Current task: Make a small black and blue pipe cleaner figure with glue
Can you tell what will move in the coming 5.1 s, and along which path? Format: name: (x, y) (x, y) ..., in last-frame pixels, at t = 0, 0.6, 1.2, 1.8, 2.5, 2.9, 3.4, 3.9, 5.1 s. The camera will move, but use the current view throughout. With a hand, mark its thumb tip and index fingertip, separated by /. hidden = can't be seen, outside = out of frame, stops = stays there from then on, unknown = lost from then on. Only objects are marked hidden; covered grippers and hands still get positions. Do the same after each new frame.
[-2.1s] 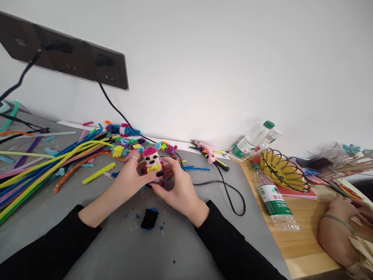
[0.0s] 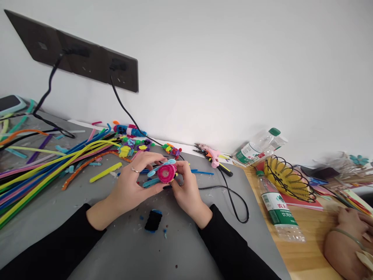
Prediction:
pink and white pipe cleaner figure: (167, 173) (167, 171) (167, 171) (166, 171) (166, 171) (164, 176) (184, 156) (187, 133) (165, 140)
left hand: (165, 176)/(165, 162) (163, 173)/(164, 176) (158, 168)/(167, 164) (158, 170)/(166, 167) (161, 168)/(166, 166) (160, 175)/(165, 174) (144, 159)/(151, 153) (121, 146)/(128, 141) (138, 152)/(140, 152)
right hand: (170, 179)/(169, 168) (173, 177)/(171, 168) (178, 175)/(174, 166) (178, 175)/(174, 167) (176, 177)/(172, 168) (174, 178)/(170, 168) (179, 165)/(180, 159) (181, 136)/(186, 134) (174, 150)/(178, 144)

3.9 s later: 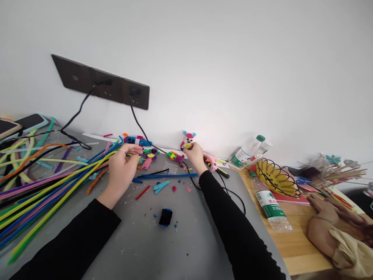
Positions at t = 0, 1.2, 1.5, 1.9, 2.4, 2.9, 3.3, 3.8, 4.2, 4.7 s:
pink and white pipe cleaner figure: (188, 141) (169, 148) stops
red, orange and green pipe cleaner figure: (175, 157) (177, 157) (175, 158) (167, 158) (161, 151) (161, 153) (190, 145) (184, 146) (181, 147) (180, 146)
left hand: (136, 155)/(141, 150) (149, 159)/(149, 160) (161, 162)/(162, 155) (172, 170)/(168, 167) (168, 163)/(163, 170) (167, 164)/(163, 176) (147, 158)/(143, 160) (145, 159)/(143, 163) (145, 161)/(143, 166) (149, 161)/(145, 158)
right hand: (183, 144)/(187, 142) (177, 157)/(180, 151) (183, 158)/(178, 154) (174, 153)/(167, 145) (168, 152)/(159, 146) (160, 156)/(158, 147) (185, 145)/(187, 145) (183, 150)/(183, 144) stops

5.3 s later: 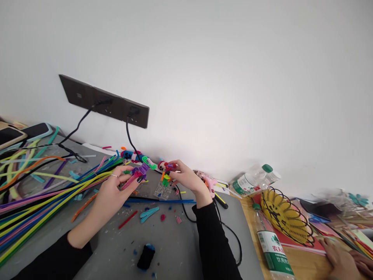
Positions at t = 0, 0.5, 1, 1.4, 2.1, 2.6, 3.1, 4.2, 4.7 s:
red, orange and green pipe cleaner figure: (168, 173) (166, 174) (162, 171) (157, 174) (160, 174) (156, 181) stops
purple pipe cleaner figure with pink legs: (138, 173) (138, 172) (137, 169) (142, 171) (137, 173) (139, 181) (143, 180) stops
bundle of long multicolored pipe cleaners: (55, 198) (55, 198) (55, 198) (55, 198) (55, 198) (55, 198) (33, 215) (8, 200) (34, 204)
left hand: (141, 177)/(133, 171) (141, 176)/(137, 165) (130, 165)/(134, 161) (138, 172)/(139, 163) (140, 172)/(134, 167) (145, 182)/(138, 175) (115, 175)/(118, 169) (61, 165)/(59, 160) (130, 179)/(129, 170)
right hand: (167, 176)/(166, 166) (164, 174)/(163, 166) (161, 173)/(159, 163) (154, 177)/(154, 165) (160, 177)/(160, 165) (154, 175)/(156, 173) (164, 168)/(163, 166) (162, 171)/(156, 169) (169, 169)/(163, 165)

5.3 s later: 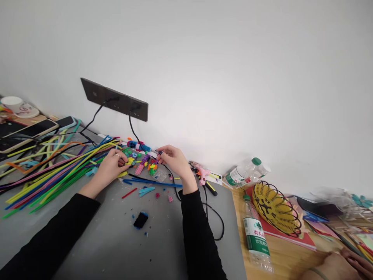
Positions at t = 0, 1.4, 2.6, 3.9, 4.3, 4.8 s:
blue and yellow pipe cleaner figure with green ears: (131, 159) (132, 160) (128, 162) (155, 150) (155, 154) (157, 156)
bundle of long multicolored pipe cleaners: (63, 174) (63, 174) (63, 173) (72, 167) stops
left hand: (130, 162)/(130, 156) (131, 162)/(130, 156) (115, 150)/(112, 145) (155, 156)/(151, 147) (155, 157)/(153, 150) (156, 160)/(155, 154)
right hand: (162, 154)/(156, 152) (160, 154)/(154, 153) (161, 155)/(155, 153) (157, 147)/(159, 149) (155, 153)/(156, 152) (153, 154)/(156, 154)

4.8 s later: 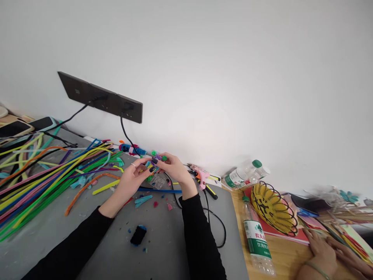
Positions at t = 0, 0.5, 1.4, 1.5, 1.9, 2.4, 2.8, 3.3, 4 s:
blue and yellow pipe cleaner figure with green ears: (154, 162) (181, 160) (177, 169) stops
bundle of long multicolored pipe cleaners: (51, 183) (51, 183) (51, 183) (44, 187) (20, 221) outside (9, 224) stops
green pipe cleaner: hidden hidden hidden hidden (119, 156) (133, 155) (164, 153) (167, 158) (171, 155)
left hand: (153, 167)/(152, 159) (126, 152)/(127, 150) (118, 155)/(113, 156) (111, 154)/(112, 158) (117, 155)/(122, 155) (123, 156)/(131, 156) (94, 150)/(101, 144) (82, 183)/(85, 180) unknown
right hand: (150, 161)/(152, 160) (177, 157)/(181, 154) (178, 157)/(182, 155) (179, 156)/(178, 154) (126, 169)/(125, 156) (153, 152)/(150, 153) (191, 140)/(192, 144) (203, 140)/(205, 142) (214, 140)/(215, 144)

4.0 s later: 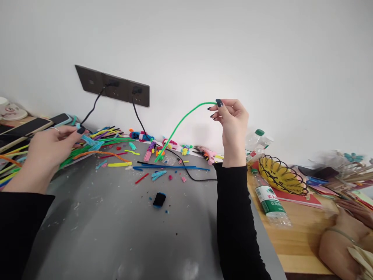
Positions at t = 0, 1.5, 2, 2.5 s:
green pipe cleaner: (181, 121) (155, 128) hidden hidden
right hand: (217, 99)/(219, 104) (181, 129)/(178, 129) (182, 129)/(181, 130) (183, 128)/(181, 130)

